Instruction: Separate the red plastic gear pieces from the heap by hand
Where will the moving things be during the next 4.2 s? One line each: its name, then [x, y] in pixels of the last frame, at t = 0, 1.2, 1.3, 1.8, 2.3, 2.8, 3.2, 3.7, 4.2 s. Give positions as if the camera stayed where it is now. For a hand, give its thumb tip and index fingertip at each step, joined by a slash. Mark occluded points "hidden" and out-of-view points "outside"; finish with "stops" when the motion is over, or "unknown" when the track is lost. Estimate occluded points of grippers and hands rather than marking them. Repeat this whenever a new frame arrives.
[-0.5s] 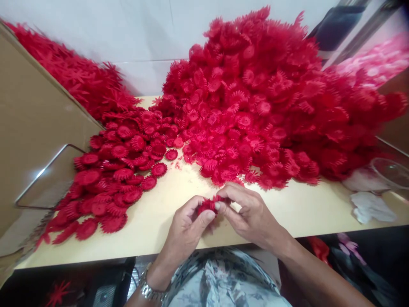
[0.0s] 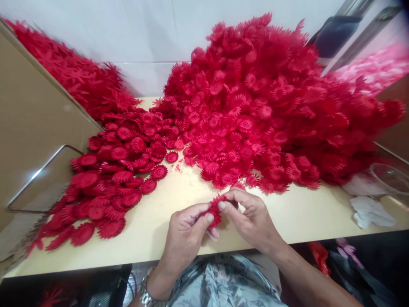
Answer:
stack of red gear pieces: [214, 212] [209, 206] [211, 210] [207, 222] [202, 222] [180, 200] [183, 209] [202, 218] [193, 211]
red plastic gear piece: hidden hidden hidden [226, 214] [223, 212] [222, 197] [223, 200] [219, 213] hidden
left hand: [215, 214]/[220, 209] [209, 207]/[217, 204] [211, 210]/[219, 207] [204, 217]/[214, 217] [201, 216]/[208, 216] [185, 198]/[188, 197] [203, 201]/[196, 222] [214, 206]/[208, 217] [198, 200]/[198, 207]
right hand: [220, 203]/[219, 211] [213, 208]/[216, 215] [218, 207]/[220, 216] [225, 215]/[224, 224] [224, 215]/[222, 223] [221, 197]/[219, 204] [217, 201]/[228, 213] [207, 220]/[222, 225] [231, 150]/[230, 138]

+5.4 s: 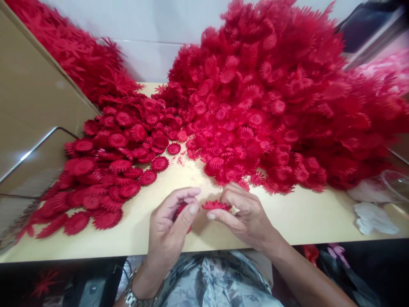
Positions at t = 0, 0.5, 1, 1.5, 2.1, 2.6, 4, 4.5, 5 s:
stack of red gear pieces: [183, 211] [178, 199] [196, 163] [201, 194] [214, 215] [215, 214] [200, 206] [209, 213] [204, 208]
left hand: [201, 204]/[203, 198] [184, 176]/[183, 189] [200, 144]/[209, 151] [211, 193]/[209, 187] [220, 195]/[211, 217] [223, 209]/[222, 217] [211, 201]/[208, 212] [203, 190]/[207, 221] [215, 204]/[215, 208]
right hand: [209, 207]/[227, 218] [226, 194]/[238, 207] [248, 155]/[244, 144] [228, 196]/[219, 187] [223, 211]/[227, 208] [251, 174]/[247, 181] [267, 128]/[264, 128] [207, 214]/[215, 211] [270, 138]/[263, 134]

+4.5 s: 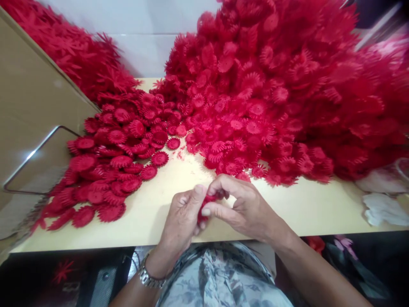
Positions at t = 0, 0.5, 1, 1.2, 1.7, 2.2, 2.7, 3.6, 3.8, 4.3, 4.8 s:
stack of red gear pieces: [206, 206] [202, 202] [205, 199] [213, 211] [202, 200] [198, 209] [203, 211] [208, 205] [206, 206] [205, 212] [208, 202]
left hand: [200, 183]/[206, 214] [213, 197]/[214, 201] [212, 190]/[208, 217] [212, 197]/[219, 219] [208, 198]/[206, 207] [207, 192]/[200, 220] [212, 207]/[213, 204] [211, 206]/[216, 215] [207, 204]/[212, 210] [205, 204]/[208, 224] [211, 203]/[211, 200]
right hand: [204, 206]/[212, 203] [269, 128]/[262, 124] [204, 210]/[212, 205] [214, 202]/[215, 207] [273, 117]/[271, 109] [203, 212]/[211, 211] [272, 120]/[269, 122] [213, 202]/[212, 208] [214, 198]/[210, 201] [210, 207]/[217, 215] [272, 115]/[271, 122]

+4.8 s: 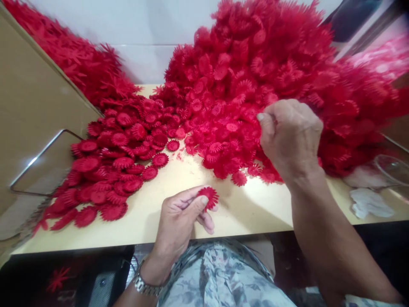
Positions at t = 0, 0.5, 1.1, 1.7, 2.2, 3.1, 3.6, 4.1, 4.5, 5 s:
stack of red gear pieces: [208, 198] [198, 203] [203, 203] [202, 194] [186, 206] hidden hidden hidden hidden hidden
left hand: [210, 198]/[210, 196] [205, 193]/[199, 214] [199, 196]/[200, 203] [208, 192]/[202, 194] [197, 196]/[201, 197] [197, 129]/[190, 144] [221, 89]/[221, 99] [124, 198]/[136, 196] [124, 227]/[128, 217] [124, 223]/[130, 214]
right hand: [263, 117]/[262, 124] [204, 206]/[210, 207] [227, 176]/[228, 185] [213, 195]/[211, 204] [218, 194]/[223, 202] [262, 139]/[259, 148] [264, 115]/[261, 113] [183, 160]/[185, 163] [166, 138]/[169, 140] [151, 136]/[156, 136]

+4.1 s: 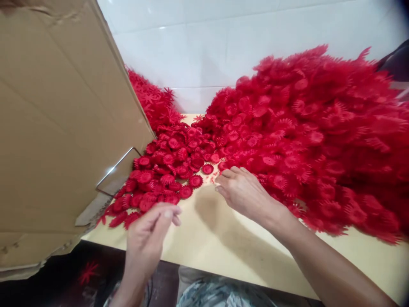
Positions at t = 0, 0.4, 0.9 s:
left hand: [174, 212]/[182, 212] [163, 238]/[169, 229] [164, 234]/[172, 227]
right hand: [220, 184]/[220, 187] [205, 161]/[206, 163] [194, 158]/[196, 158]

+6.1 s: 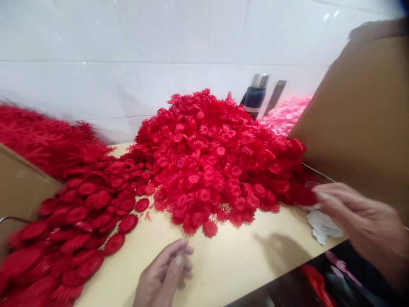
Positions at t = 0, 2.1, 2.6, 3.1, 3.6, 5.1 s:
left hand: [185, 251]/[188, 241] [46, 254]/[92, 217] [48, 261]/[86, 219] [57, 261]/[87, 225] [64, 257]/[95, 220] [84, 255]/[122, 212]
right hand: [316, 197]/[310, 198] [39, 298]/[56, 253] [49, 288]/[73, 235] [48, 288]/[73, 238] [53, 279]/[81, 226] [76, 263]/[99, 212]

